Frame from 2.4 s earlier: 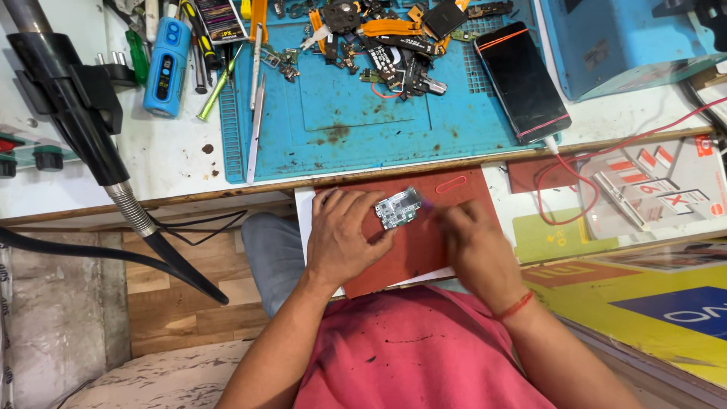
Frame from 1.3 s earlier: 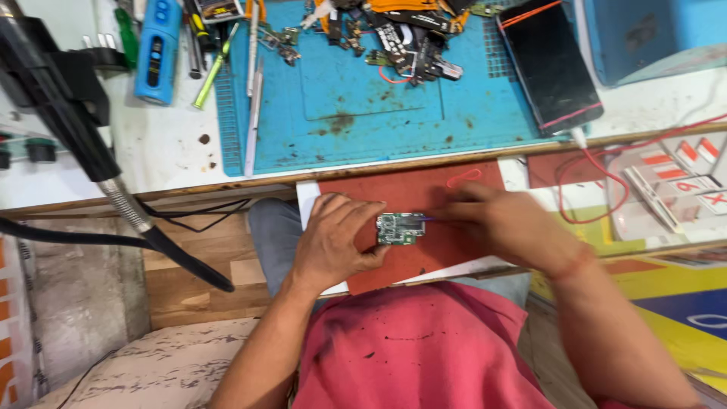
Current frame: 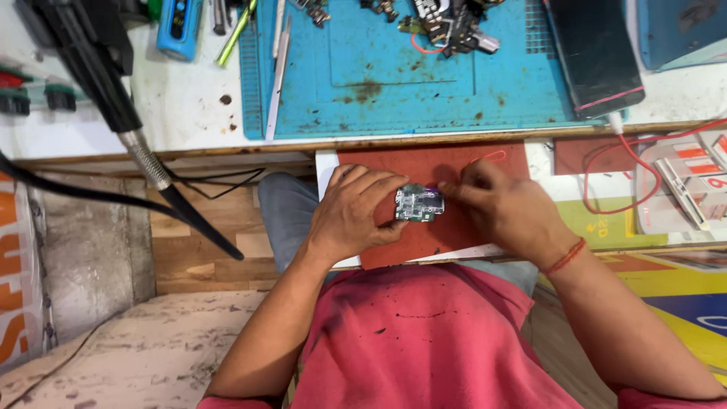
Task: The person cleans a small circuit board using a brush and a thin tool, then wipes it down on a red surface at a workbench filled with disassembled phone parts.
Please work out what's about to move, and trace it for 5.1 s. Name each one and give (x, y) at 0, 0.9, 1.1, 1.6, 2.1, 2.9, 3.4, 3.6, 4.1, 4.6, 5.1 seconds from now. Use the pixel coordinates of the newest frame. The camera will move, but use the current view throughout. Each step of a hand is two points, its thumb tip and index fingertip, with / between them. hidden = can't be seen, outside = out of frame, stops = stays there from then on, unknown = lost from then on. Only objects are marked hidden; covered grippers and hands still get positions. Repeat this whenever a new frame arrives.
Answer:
small green circuit board: (418, 203) (411, 188) stops
small purple-handled brush: (436, 191) (433, 197) (429, 204) (418, 181) (429, 202) (413, 216) (413, 211) (428, 198) (434, 195) (424, 209) (430, 203)
left hand: (401, 223)/(403, 178) (408, 213)/(391, 178) stops
right hand: (470, 218)/(436, 198) (476, 217)/(440, 189) (469, 227)/(435, 198) (447, 227)/(421, 201) (453, 229)/(426, 201) (451, 239)/(423, 210) (450, 236)/(421, 206) (449, 227)/(426, 200) (457, 223)/(431, 195) (448, 228)/(424, 204) (459, 230)/(436, 202)

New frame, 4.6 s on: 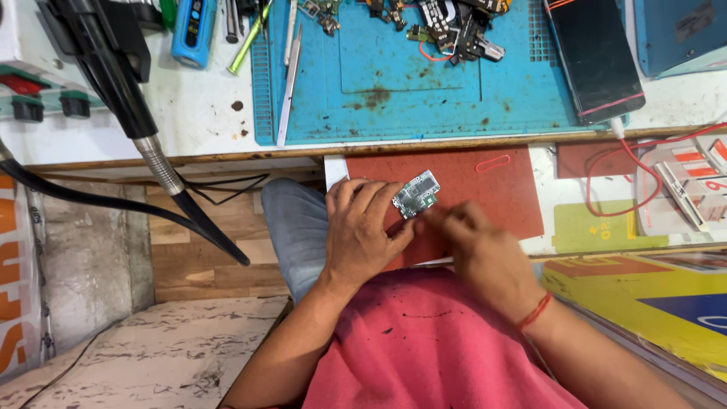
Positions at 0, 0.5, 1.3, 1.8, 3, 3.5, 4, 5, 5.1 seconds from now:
small purple-handled brush: (431, 214) (436, 207) (433, 209) (424, 212) (433, 206) (438, 202) (442, 204) (446, 189) (436, 211)
right hand: (454, 232)/(431, 208) (465, 234)/(443, 207) (463, 228)/(434, 205) (452, 227)/(429, 206) (451, 221)/(435, 203) (456, 219)/(441, 201) (465, 221)/(444, 201) (468, 221)/(447, 198) (463, 233)/(440, 210)

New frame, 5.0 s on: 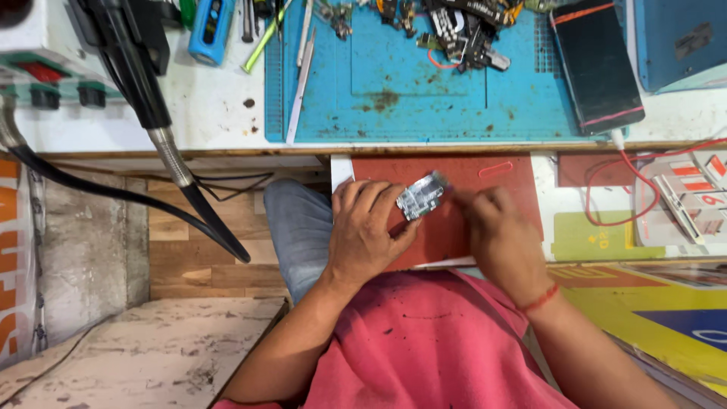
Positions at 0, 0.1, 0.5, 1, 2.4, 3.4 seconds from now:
small purple-handled brush: (450, 189) (439, 209) (431, 179) (426, 216) stops
right hand: (470, 221)/(451, 197) (464, 233)/(443, 209) (469, 217)/(445, 187) (460, 241)/(432, 205) stops

